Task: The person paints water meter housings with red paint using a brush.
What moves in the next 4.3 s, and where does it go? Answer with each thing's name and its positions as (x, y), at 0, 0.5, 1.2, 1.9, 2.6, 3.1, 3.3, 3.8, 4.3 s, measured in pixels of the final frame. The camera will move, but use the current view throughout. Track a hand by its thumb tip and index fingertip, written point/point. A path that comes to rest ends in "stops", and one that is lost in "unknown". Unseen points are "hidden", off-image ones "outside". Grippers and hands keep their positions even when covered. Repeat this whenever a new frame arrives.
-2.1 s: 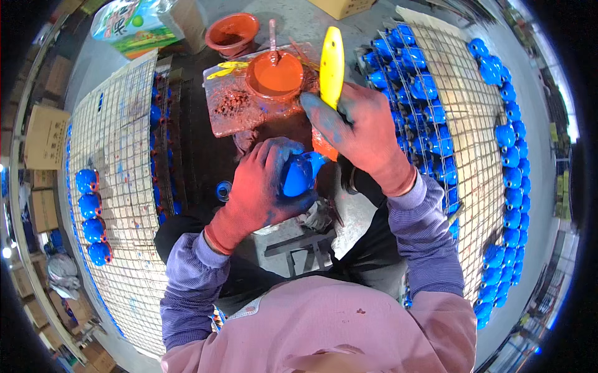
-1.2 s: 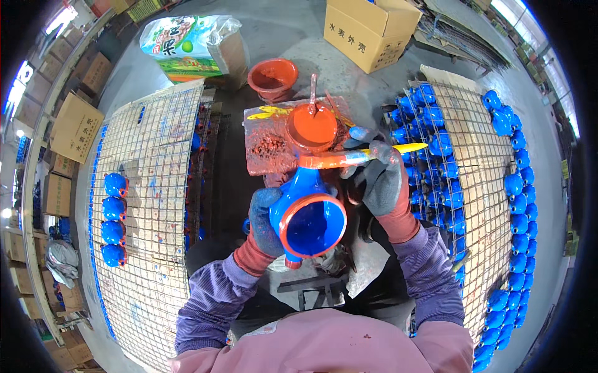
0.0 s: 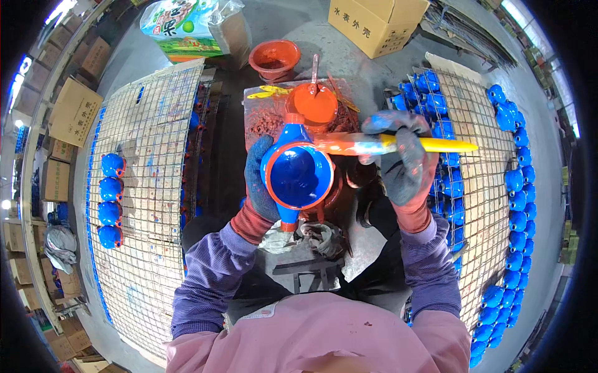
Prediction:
yellow-handled paintbrush: (392, 145) (381, 160) (394, 116) (374, 125) (467, 165) (506, 198) (507, 196) (503, 186) (466, 230)
blue water meter housing: (297, 173) (276, 157) (174, 121) (120, 142) (118, 136) stops
blue water meter housing: (513, 180) (513, 180) (513, 180) (513, 180) (513, 180) (513, 180) (513, 180) (510, 179) (483, 212)
blue water meter housing: (517, 200) (517, 200) (517, 200) (517, 200) (517, 200) (517, 200) (517, 200) (515, 200) (492, 235)
left hand: (254, 141)/(301, 139) (239, 141)/(265, 127) (153, 130)/(170, 106) (122, 136)/(106, 139) (234, 209)/(241, 179) (209, 160)/(211, 151) (206, 168)/(207, 163) (210, 173)/(207, 165) (234, 168)/(229, 156)
right hand: (394, 140)/(390, 119) (372, 155)/(373, 139) (394, 115)/(388, 106) (372, 117)/(369, 116) (460, 171)/(466, 143) (495, 207)/(500, 195) (497, 206)/(503, 190) (495, 197)/(500, 184) (460, 239)/(462, 230)

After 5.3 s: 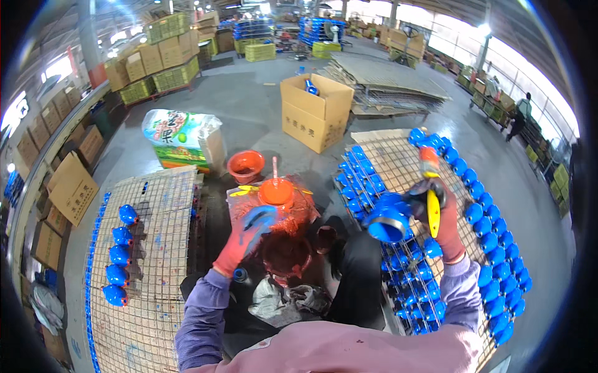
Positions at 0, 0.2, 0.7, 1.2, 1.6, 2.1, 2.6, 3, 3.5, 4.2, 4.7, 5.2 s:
yellow-handled paintbrush: (432, 189) (378, 179) (301, 192) (291, 189) (290, 193) (313, 174) (319, 176) (331, 178) (313, 213) (308, 204) (316, 188) (323, 183)
blue water meter housing: (390, 218) (337, 238) (208, 189) (193, 203) (194, 202) (234, 200) (289, 216) (296, 214) (271, 205) (258, 206) (256, 208) (277, 216)
left hand: (268, 223)/(275, 213) (299, 213)/(329, 215) (169, 200)/(211, 176) (165, 214)/(208, 193) (172, 209)/(208, 193) (236, 218)/(242, 209) (293, 252)/(274, 210) (298, 257)/(285, 211) (290, 236)/(259, 199) (228, 207)/(269, 204) (228, 209)/(278, 206) (283, 242)/(264, 206)
right hand: (411, 206)/(415, 194) (362, 208)/(360, 183) (308, 198)/(298, 182) (289, 193)/(291, 187) (288, 197)/(290, 189) (314, 176)/(308, 170) (311, 175)/(312, 177) (315, 191)/(316, 176) (308, 228)/(307, 207) (306, 210)/(305, 197) (319, 188)/(318, 175) (316, 182)/(312, 184)

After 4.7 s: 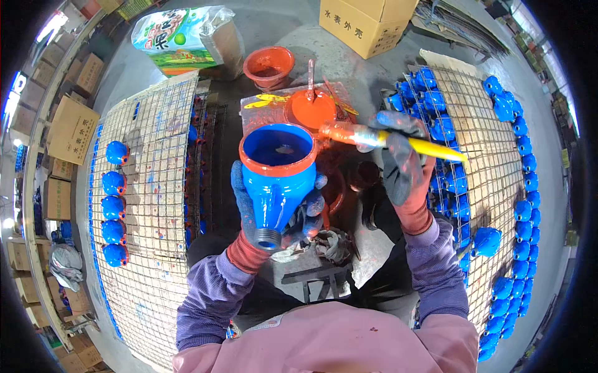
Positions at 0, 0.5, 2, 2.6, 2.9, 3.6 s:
yellow-handled paintbrush: (391, 142) (395, 125) (379, 144) (403, 124) (398, 124) (353, 147)
blue water meter housing: (278, 177) (309, 188) (284, 194) (207, 148) (237, 205) (328, 222)
left hand: (228, 161)/(319, 164) (317, 217)/(292, 153) (282, 189)/(333, 187) (150, 173)/(202, 122) (220, 213)/(246, 164) (329, 248)/(325, 183)
right hand: (397, 145)/(398, 119) (385, 122)/(376, 121) (380, 137)/(371, 121) (405, 123)/(388, 111) (396, 123)/(388, 107) (340, 155)/(352, 159)

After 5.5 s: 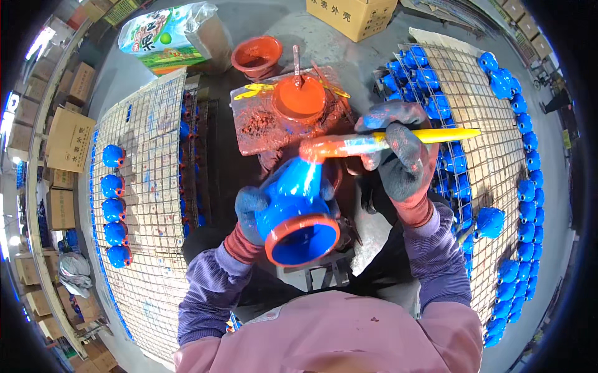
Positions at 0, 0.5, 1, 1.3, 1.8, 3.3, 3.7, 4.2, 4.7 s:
yellow-handled paintbrush: (388, 140) (381, 137) (385, 154) (381, 129) (390, 115) (267, 211) (295, 189) (315, 193) (233, 187)
blue water meter housing: (297, 213) (290, 175) (273, 166) (270, 167) (257, 155) (122, 209) (136, 209) (145, 173) (132, 178)
silver spray can with blue top: hidden hidden hidden hidden hidden hidden (265, 211) (211, 229) (188, 232)
left hand: (240, 194)/(315, 164) (233, 154)/(285, 144) (221, 157)/(258, 141) (221, 154)/(259, 138) (214, 146)/(244, 128) (129, 201)/(133, 174) (147, 204)/(144, 164) (143, 156)/(162, 125) (135, 161)/(153, 130)
right hand: (393, 132)/(381, 115) (382, 135)/(372, 114) (376, 148)/(375, 136) (376, 131)/(368, 115) (386, 111)/(379, 95) (267, 213)/(250, 197) (281, 210)/(277, 180) (266, 233)/(305, 135) (197, 226)/(219, 133)

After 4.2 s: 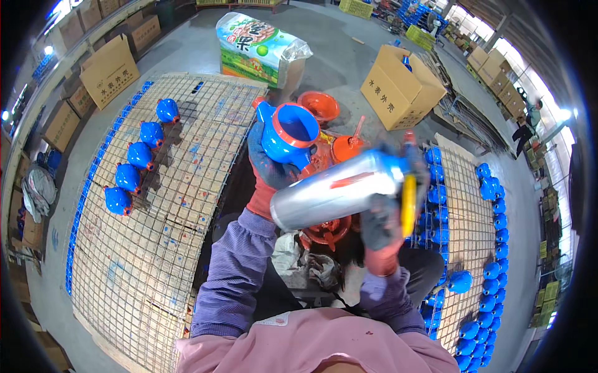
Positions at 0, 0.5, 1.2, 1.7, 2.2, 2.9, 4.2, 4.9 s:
yellow-handled paintbrush: (409, 186) (376, 168) (381, 171) (375, 166) (374, 185) (297, 205) (451, 278) (512, 268)
blue water meter housing: (288, 133) (277, 130) (287, 142) (294, 146) (287, 143) (127, 208) (105, 222) (105, 222)
blue water meter housing: (459, 282) (459, 282) (459, 282) (459, 282) (459, 282) (459, 282) (463, 282) (484, 236)
silver spray can with blue top: (338, 191) (321, 186) (346, 189) (344, 186) (341, 208) (284, 216) (273, 218) (273, 218)
left hand: (257, 124)/(286, 114) (248, 122)/(275, 112) (295, 158)/(267, 127) (298, 162)/(278, 134) (292, 160)/(266, 132) (122, 212)/(119, 199) (169, 184)/(175, 165) (410, 239)/(412, 219)
right hand: (377, 201)/(407, 162) (334, 183)/(374, 141) (324, 196)/(350, 164) (322, 194)/(348, 156) (327, 207)/(352, 178) (284, 217)/(287, 205) (440, 285)/(446, 276) (503, 269)/(510, 258)

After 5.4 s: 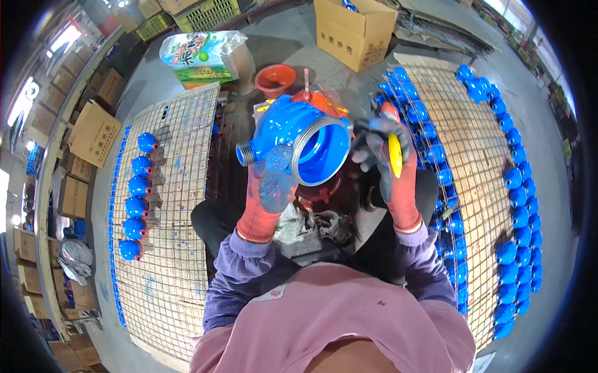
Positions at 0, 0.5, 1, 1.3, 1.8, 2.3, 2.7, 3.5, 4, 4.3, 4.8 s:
yellow-handled paintbrush: (393, 142) (338, 139) (322, 104) (320, 109) (323, 118) (348, 90) (362, 86) (355, 86) (352, 119) (341, 132) (334, 116)
blue water meter housing: (299, 140) (193, 92) (187, 114) (188, 115) (201, 114) (221, 109) (258, 109) (323, 150) (305, 126) (287, 117) (279, 121)
left hand: (294, 162)/(284, 132) (178, 118)/(197, 96) (162, 134)/(189, 111) (164, 132)/(190, 109) (181, 132)/(212, 114) (206, 123)/(225, 111) (272, 130)/(257, 111) (324, 180)/(310, 127) (321, 158)/(288, 108) (301, 141)/(283, 119) (242, 125)/(294, 119)
right hand: (377, 143)/(373, 129) (332, 149)/(329, 131) (319, 109)/(318, 103) (315, 113)/(318, 108) (322, 121)/(322, 115) (350, 90)/(347, 86) (361, 80)/(357, 79) (341, 86)/(346, 89) (341, 127)/(340, 104) (332, 147)/(327, 124) (333, 124)/(330, 106)

